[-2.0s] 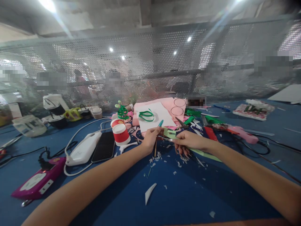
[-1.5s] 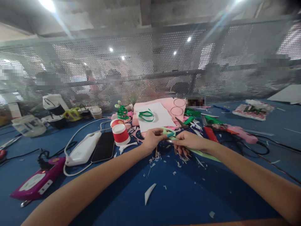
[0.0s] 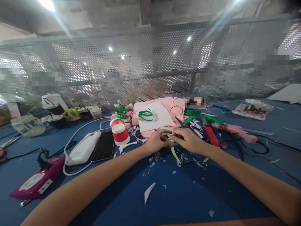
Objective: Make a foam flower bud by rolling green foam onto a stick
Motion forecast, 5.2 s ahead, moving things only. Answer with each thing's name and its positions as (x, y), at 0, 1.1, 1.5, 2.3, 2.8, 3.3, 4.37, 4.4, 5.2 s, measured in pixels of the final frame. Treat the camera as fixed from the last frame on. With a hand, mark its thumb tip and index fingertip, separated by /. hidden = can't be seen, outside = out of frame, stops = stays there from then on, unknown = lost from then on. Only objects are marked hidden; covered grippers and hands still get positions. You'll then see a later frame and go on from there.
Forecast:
right hand: (171, 137)/(176, 142) (170, 136)/(177, 142) (171, 137)/(178, 143) (170, 138)/(179, 145) (171, 138)/(175, 144) (170, 143)/(175, 148) stops

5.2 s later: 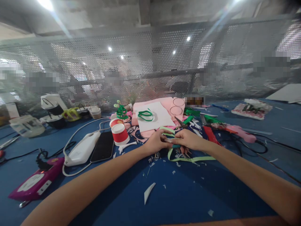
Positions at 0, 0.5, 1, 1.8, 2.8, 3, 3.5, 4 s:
light green foam strip: (169, 154) (170, 154) (170, 154) (170, 154) (171, 154) (171, 154) (172, 155) (171, 134)
left hand: (174, 147)/(172, 136) (173, 147)/(172, 135) (175, 147)/(172, 135) (175, 148)/(173, 137) (174, 146)/(173, 136) (174, 146)/(172, 136) (173, 147)/(171, 136) (167, 133)/(163, 128)

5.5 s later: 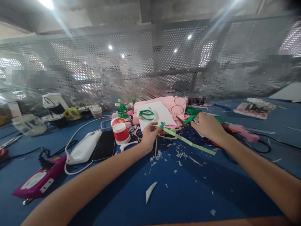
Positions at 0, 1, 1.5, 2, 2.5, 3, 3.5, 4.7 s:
light green foam strip: (182, 139) (168, 133) (168, 133) (166, 133) (167, 132) (166, 132) (166, 134) (167, 135)
blue-handled scissors: (184, 124) (188, 123) (184, 118) (186, 119) (187, 119) (182, 128) (179, 128) (178, 130)
left hand: (164, 126)/(159, 124) (168, 133)/(163, 119) (164, 130)/(154, 117) (160, 126)/(151, 116) (160, 128)/(155, 118) (160, 128)/(155, 118) (159, 127)/(156, 119) (167, 132)/(163, 123)
right hand: (191, 123)/(196, 120) (187, 127)/(194, 131) (183, 121)/(189, 126) unknown

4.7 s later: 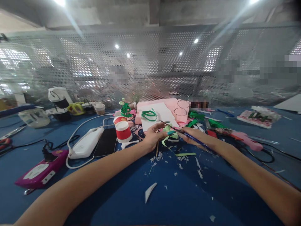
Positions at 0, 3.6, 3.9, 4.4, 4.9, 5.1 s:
light green foam strip: (169, 137) (181, 147) (182, 146) (183, 145) (182, 143) (178, 145)
blue-handled scissors: (182, 132) hidden (183, 129) (182, 128) (179, 126) (179, 126)
left hand: (170, 134)/(166, 125) (173, 135)/(169, 135) (173, 135)/(168, 134) (173, 134)/(169, 133) (171, 132)/(169, 135) (172, 133)/(170, 138)

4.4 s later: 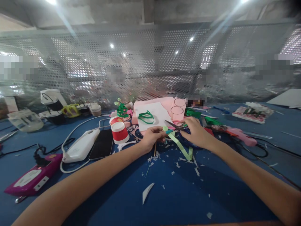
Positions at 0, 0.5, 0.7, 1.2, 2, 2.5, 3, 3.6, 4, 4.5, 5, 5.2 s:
light green foam strip: (179, 144) (178, 142) (174, 144) (179, 138) (178, 136) (184, 136) (168, 132) (179, 130) (182, 126) (192, 128) (197, 129) (203, 137)
left hand: (169, 133)/(165, 132) (167, 131)/(165, 135) (168, 133)/(165, 137) (173, 139)/(171, 143) (176, 141)/(174, 140) (173, 136)/(169, 141) (174, 137)/(169, 144) (166, 130)/(168, 142) (171, 134)/(170, 141) (170, 131)/(167, 139) stops
right hand: (181, 131)/(179, 125) (173, 132)/(172, 130) (173, 143)/(172, 134) (171, 138)/(172, 136) (170, 134)/(169, 139) (175, 125)/(171, 137) (176, 125)/(175, 137) (170, 136)/(170, 141) (171, 131)/(174, 140) (172, 130)/(174, 141) (171, 131)/(172, 137) (172, 131)/(170, 132)

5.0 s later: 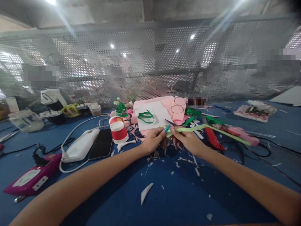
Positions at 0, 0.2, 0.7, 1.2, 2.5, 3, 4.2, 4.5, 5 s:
light green foam strip: (197, 128) (203, 137) (179, 141) (181, 140) (202, 144) (203, 147) (203, 136) (202, 134) (201, 146)
left hand: (169, 130)/(168, 138) (169, 131)/(168, 139) (168, 131)/(168, 138) (173, 139)/(166, 134) (163, 133)/(167, 125) (165, 133)/(168, 120) (171, 135)/(175, 126) (168, 134)/(173, 127) (172, 134)/(174, 129)
right hand: (171, 131)/(171, 136) (171, 130)/(169, 131) (171, 130)/(169, 134) (171, 129)/(171, 131) (172, 132)/(167, 131) (172, 132)/(167, 129) (171, 133)/(174, 137) (174, 128)/(168, 133) (171, 133)/(169, 137)

